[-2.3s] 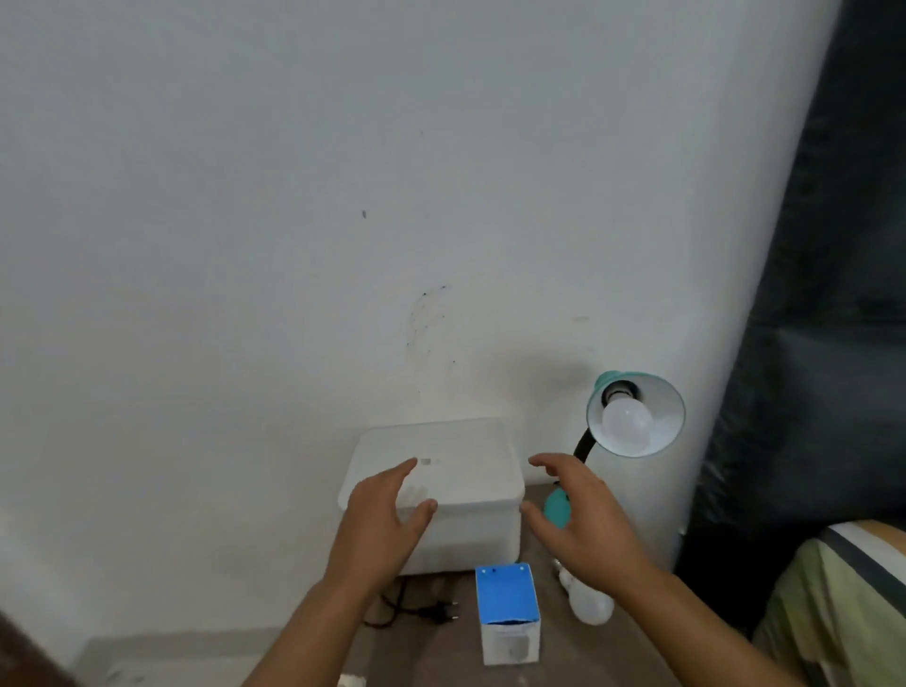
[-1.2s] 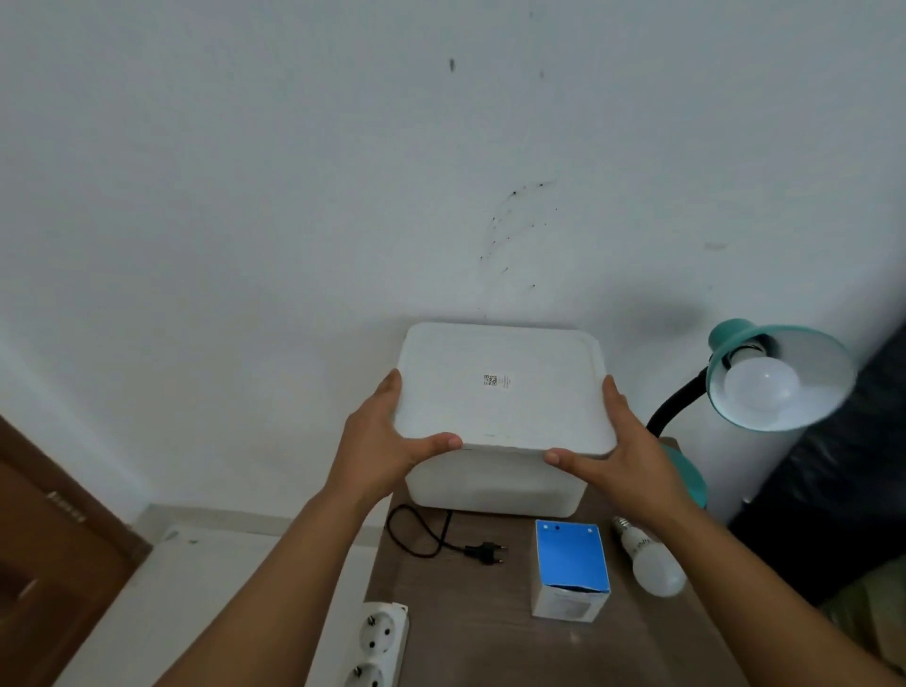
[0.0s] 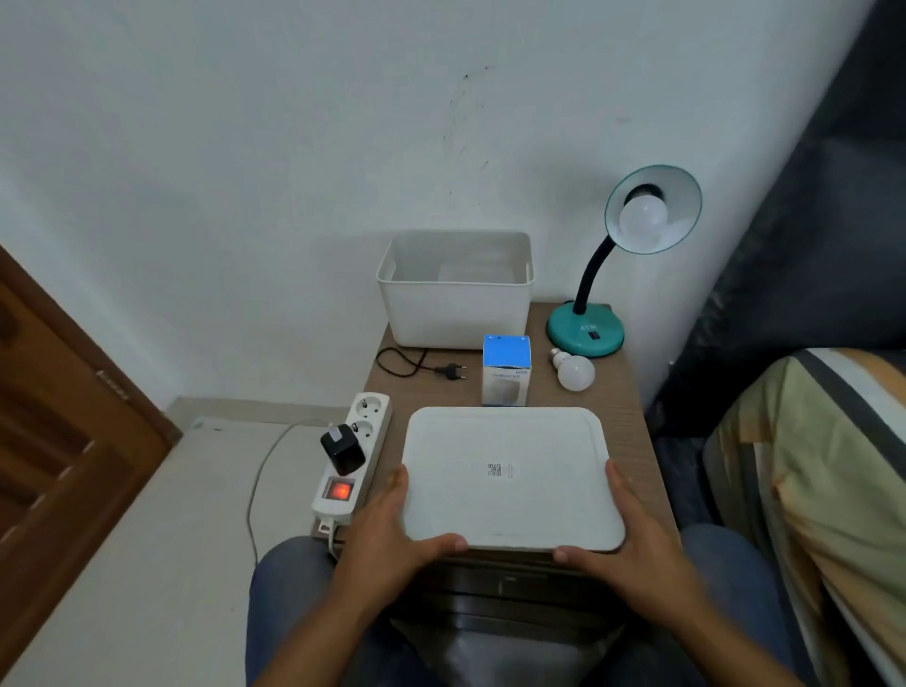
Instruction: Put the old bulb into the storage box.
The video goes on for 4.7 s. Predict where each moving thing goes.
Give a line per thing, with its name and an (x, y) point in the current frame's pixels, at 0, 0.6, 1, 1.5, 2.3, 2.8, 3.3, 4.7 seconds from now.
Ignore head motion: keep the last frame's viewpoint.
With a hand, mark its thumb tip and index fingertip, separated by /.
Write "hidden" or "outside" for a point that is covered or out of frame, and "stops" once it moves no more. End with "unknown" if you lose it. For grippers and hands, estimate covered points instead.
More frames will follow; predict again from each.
white plastic box lid: (508, 476) (504, 490) (506, 494) (512, 501) (512, 501) (512, 501) (512, 501) (505, 494)
white light bulb: (573, 370) (573, 370) (573, 370) (573, 370) (545, 264) (503, 260) stops
left hand: (468, 533)/(399, 453) (471, 533)/(405, 467) (467, 494)/(410, 430) (424, 290)/(373, 261) (414, 283)/(380, 258) (413, 283)/(378, 260) (414, 281)/(378, 253) (466, 545)/(415, 464)
right hand: (555, 550)/(609, 452) (546, 550)/(597, 471) (560, 502)/(588, 460) (557, 379)/(567, 339) (537, 280)/(548, 246) (491, 267)/(500, 244) (503, 262)/(510, 233) (551, 562)/(572, 479)

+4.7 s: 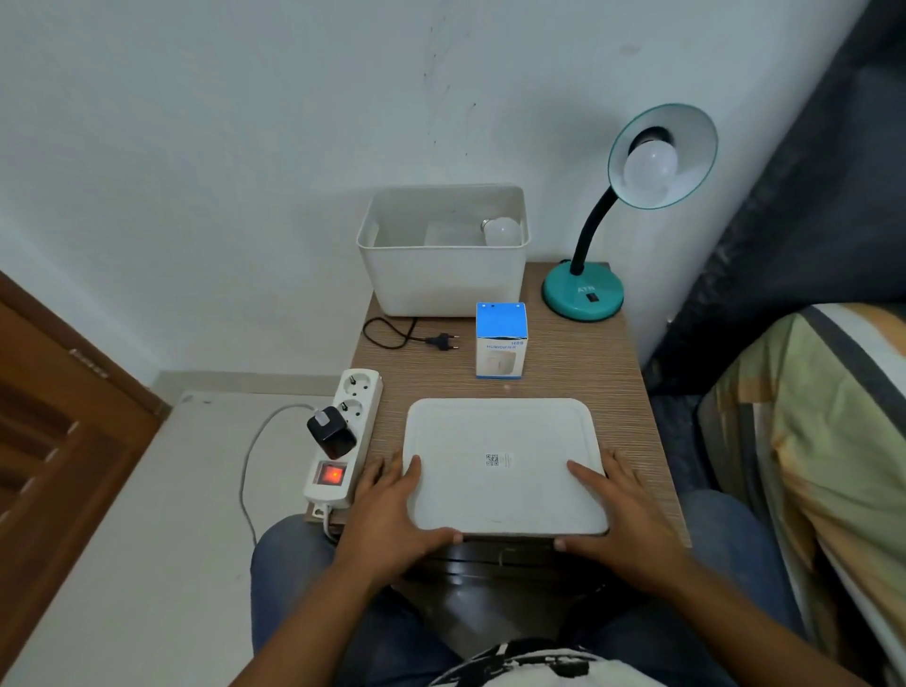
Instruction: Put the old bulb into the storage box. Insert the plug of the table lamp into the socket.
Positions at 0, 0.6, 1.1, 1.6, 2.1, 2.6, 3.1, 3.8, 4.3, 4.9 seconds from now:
white plastic box lid: (503, 465) (507, 375) (461, 245) (452, 222) (447, 219) stops
black plug with cord: (442, 341) (442, 341) (442, 341) (442, 341) (442, 341) (442, 341) (429, 339) (405, 342) (356, 368) (354, 379)
left hand: (465, 526)/(410, 445) (456, 438)/(399, 349) (413, 276)/(370, 216) (411, 245)/(373, 203) (406, 246)/(371, 204) (379, 286)/(345, 251) (350, 392)/(353, 361) (348, 395)/(350, 369) stops
right hand: (552, 540)/(572, 453) (564, 452)/(609, 350) (504, 285)/(542, 216) (486, 250)/(521, 198) (482, 250)/(517, 201) (486, 264)/(494, 229) (414, 334)/(410, 325) (387, 344)/(383, 333) (357, 372)/(345, 362) (353, 378)/(340, 374)

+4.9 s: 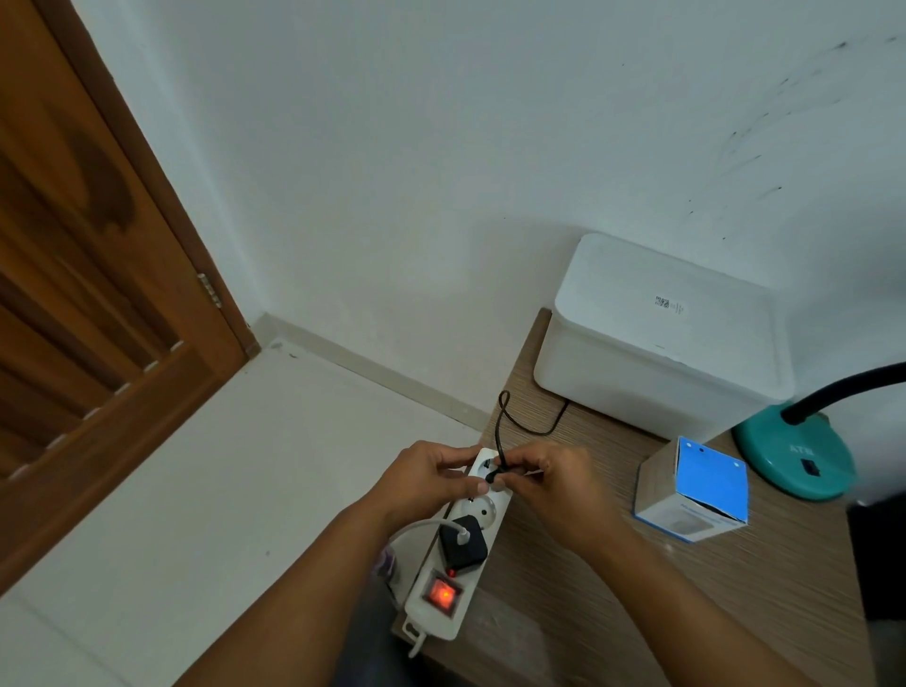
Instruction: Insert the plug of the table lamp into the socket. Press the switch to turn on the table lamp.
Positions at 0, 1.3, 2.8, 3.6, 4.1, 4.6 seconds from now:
left hand: (486, 488)/(495, 455) (494, 438)/(481, 396) (824, 540)/(806, 454) (825, 551)/(799, 458) (822, 550)/(799, 458) (818, 546)/(796, 459)
right hand: (500, 476)/(488, 467) (566, 504)/(562, 461) (815, 517)/(842, 475) (807, 501)/(828, 458) (802, 503)/(829, 459) (800, 503)/(823, 460)

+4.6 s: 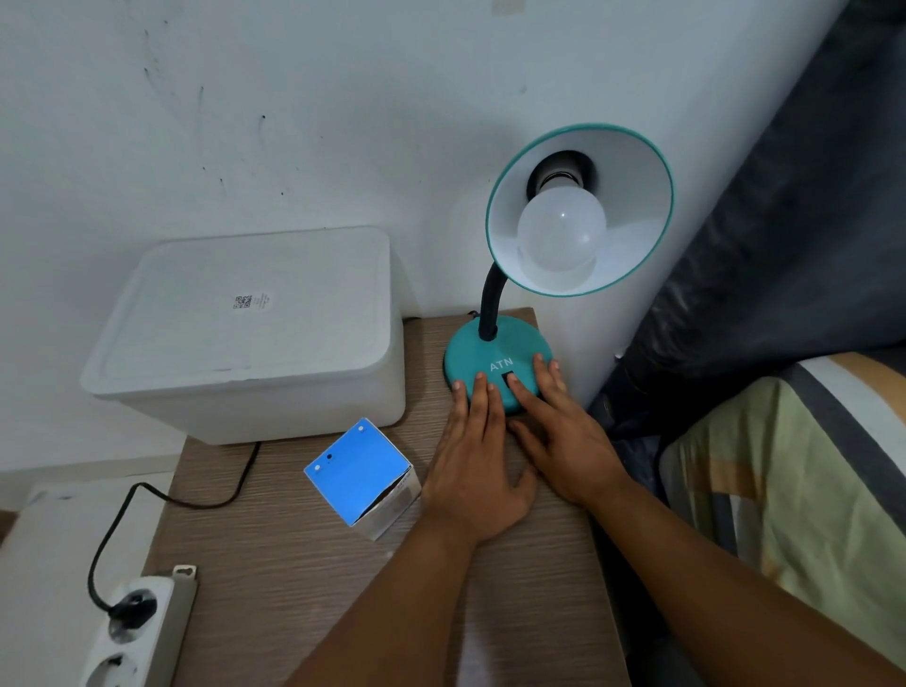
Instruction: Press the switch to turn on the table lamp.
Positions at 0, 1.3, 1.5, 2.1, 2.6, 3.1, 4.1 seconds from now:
right hand: (511, 423)/(511, 370) (513, 422)/(509, 383) (515, 423)/(509, 388) (515, 422)/(509, 382) (515, 425)/(508, 383) (515, 427)/(509, 391) (535, 417)/(535, 381)

